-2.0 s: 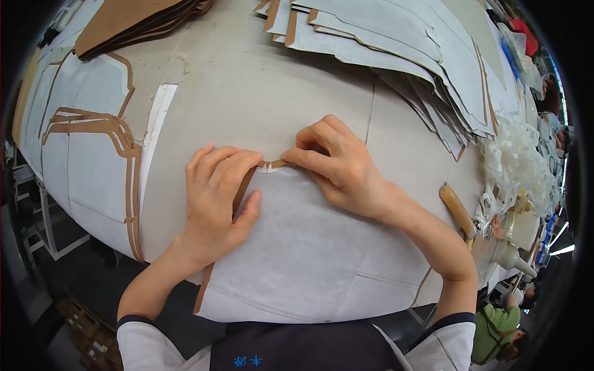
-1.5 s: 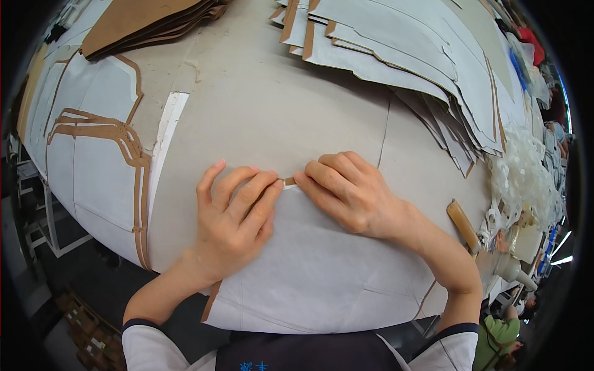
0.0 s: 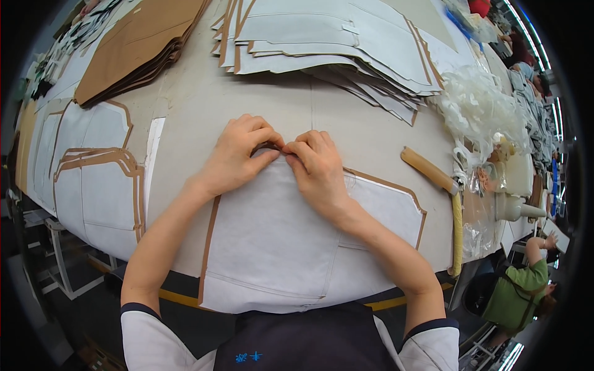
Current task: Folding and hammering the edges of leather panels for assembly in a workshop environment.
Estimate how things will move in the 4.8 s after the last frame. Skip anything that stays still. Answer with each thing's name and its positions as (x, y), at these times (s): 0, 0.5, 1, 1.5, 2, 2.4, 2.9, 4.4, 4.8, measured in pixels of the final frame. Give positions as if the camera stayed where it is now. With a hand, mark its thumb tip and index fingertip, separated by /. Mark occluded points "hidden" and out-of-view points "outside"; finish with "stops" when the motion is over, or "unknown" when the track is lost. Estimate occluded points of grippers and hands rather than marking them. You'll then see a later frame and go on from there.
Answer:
brown leather panel with white backing: (302, 237) (315, 237) (323, 234) (331, 232) (334, 229) (334, 230) (334, 232) (323, 238) (313, 232)
flat wooden creasing tool: (430, 170) (430, 170) (430, 170) (430, 170) (430, 170) (430, 170) (430, 170) (361, 136) (334, 122)
left hand: (273, 158)/(279, 146) (267, 156)/(277, 149) (271, 164)/(290, 153) (310, 187)/(338, 166) (318, 189)/(334, 170) (309, 191)/(336, 171) (313, 198)/(340, 176) (331, 207)/(344, 182) (288, 206)/(281, 174)
right hand: (290, 160)/(286, 152) (301, 174)/(299, 154) (346, 185)/(339, 167) (360, 191)/(353, 174) (356, 199)/(353, 176) (352, 200)/(354, 186) (350, 200)/(352, 185) (343, 155)/(329, 142) (332, 150)/(309, 147)

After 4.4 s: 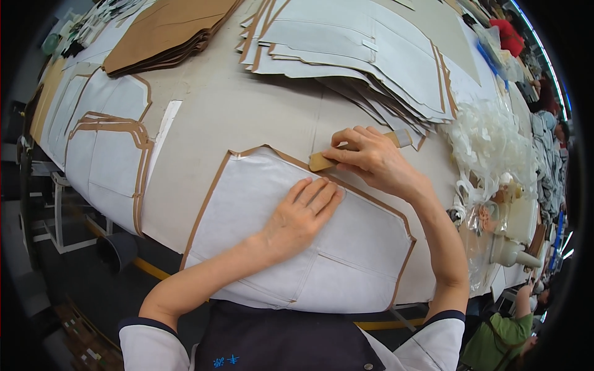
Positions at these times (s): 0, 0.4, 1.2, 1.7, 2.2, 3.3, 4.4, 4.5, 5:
brown leather panel with white backing: (306, 243) (298, 234) (290, 229) (289, 228) (289, 231) (297, 236) (284, 240) stops
flat wooden creasing tool: (360, 150) (337, 133) (302, 106) (288, 100) (264, 103) (363, 129) stops
hammer with yellow wrapped handle: (457, 223) (457, 223) (457, 223) (457, 223) (457, 223) (450, 256) (293, 187) stops
left hand: (320, 215)/(337, 193) (279, 205)/(278, 173) (284, 212)/(284, 177) (286, 211)/(284, 180) (287, 212)/(284, 182) (244, 180)/(245, 159) (251, 183)/(258, 160) stops
right hand: (341, 166)/(329, 151) (331, 159)/(309, 153) (306, 145)/(280, 139) (292, 141)/(280, 137) (272, 147)/(268, 147) (445, 240)/(458, 228) (284, 172)/(284, 135) (286, 171)/(284, 134) (282, 175)/(273, 136)

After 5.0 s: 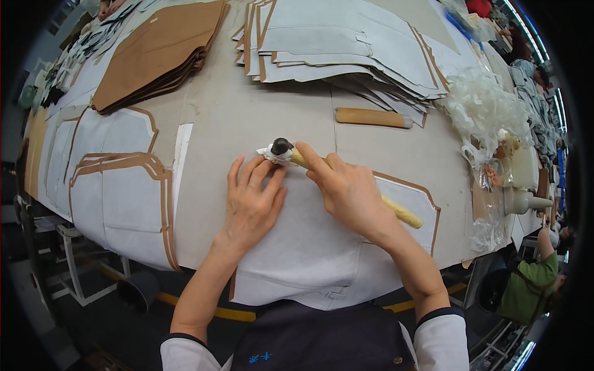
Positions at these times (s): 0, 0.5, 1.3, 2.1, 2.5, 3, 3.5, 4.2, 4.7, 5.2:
brown leather panel with white backing: (325, 239) (330, 239) (348, 235) (355, 235) (364, 234) (365, 232) (365, 234) (351, 235) (350, 235) (338, 232)
hammer with yellow wrapped handle: (345, 180) (358, 184) (417, 205) (415, 204) (454, 223) (453, 219) (456, 224) (453, 227) (466, 231) (465, 227)
left hand: (280, 190)/(283, 169) (277, 189)/(283, 167) (333, 196)/(355, 176) (340, 192)/(357, 174) (391, 204)/(407, 190) (396, 209)/(412, 193) (396, 208)/(414, 192) (393, 215)/(409, 198) (285, 190)/(288, 171) (236, 175)/(241, 163)
right hand: (313, 175)/(299, 140) (320, 174)/(314, 142) (387, 197)/(393, 164) (383, 194)/(387, 161) (435, 214)/(452, 187) (427, 208)/(442, 181) (431, 211)/(445, 185) (433, 217)/(447, 192) (459, 213)/(467, 198) (434, 201)/(436, 193)

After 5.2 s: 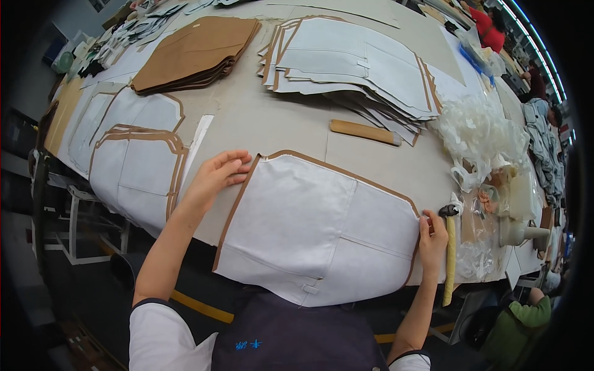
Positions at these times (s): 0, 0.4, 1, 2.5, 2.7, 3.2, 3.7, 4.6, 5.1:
brown leather panel with white backing: (320, 230) (322, 224) (308, 204) (271, 201) (274, 200) (286, 199) (287, 198) (244, 142) outside
left hand: (241, 161)/(247, 154) (251, 177)/(253, 175) (219, 165)/(220, 159) (240, 152)/(243, 145) (240, 152)/(244, 147) (235, 151)/(242, 148) (231, 152)/(236, 149) (146, 114)/(151, 115) (82, 34)/(94, 23)
right hand: (422, 220)/(424, 213) (423, 230)/(425, 233) (446, 208)/(447, 202) (247, 134)/(250, 134) (249, 134)/(251, 135) (246, 130)/(247, 137) (291, 137)/(289, 128) (413, 169)/(410, 165) outside

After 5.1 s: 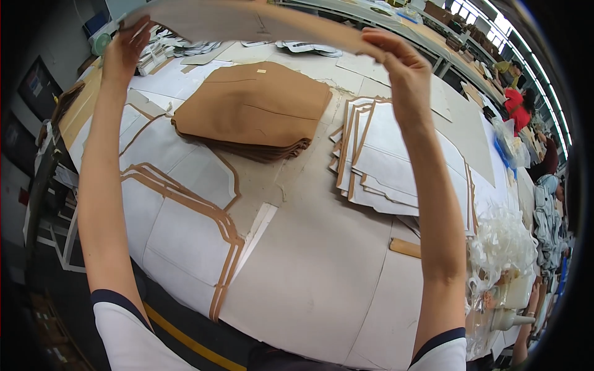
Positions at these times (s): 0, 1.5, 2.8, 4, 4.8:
brown leather panel with white backing: (255, 20) (271, 110) (235, 103) stops
left hand: (126, 31)/(143, 21) (192, 124)/(194, 128) (206, 122)/(207, 116) stops
right hand: (378, 57)/(365, 41) (424, 207)/(427, 198) (225, 135)/(218, 118) (221, 141)/(221, 124) (220, 128)/(228, 112)

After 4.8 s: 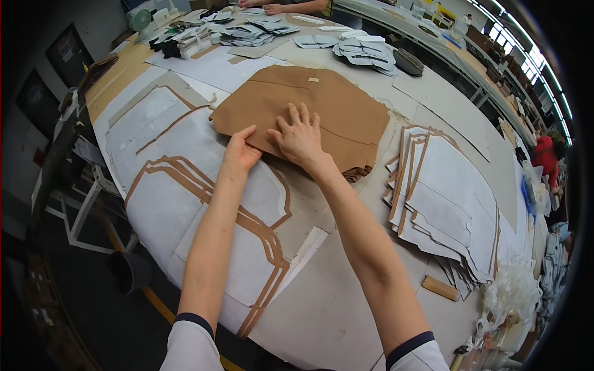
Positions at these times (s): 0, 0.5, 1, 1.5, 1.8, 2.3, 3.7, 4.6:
brown leather panel with white backing: (300, 113) (297, 117) (311, 150) (300, 140) (377, 229) stops
left hand: (253, 124)/(254, 118) (227, 103)/(236, 99) (233, 62)/(232, 49) (216, 97)/(219, 99) (208, 137)/(217, 131) (278, 276)/(291, 249) (341, 316)/(346, 309) (375, 352)/(395, 332)
right hand: (270, 135)/(280, 118) (325, 159)/(320, 145) unknown

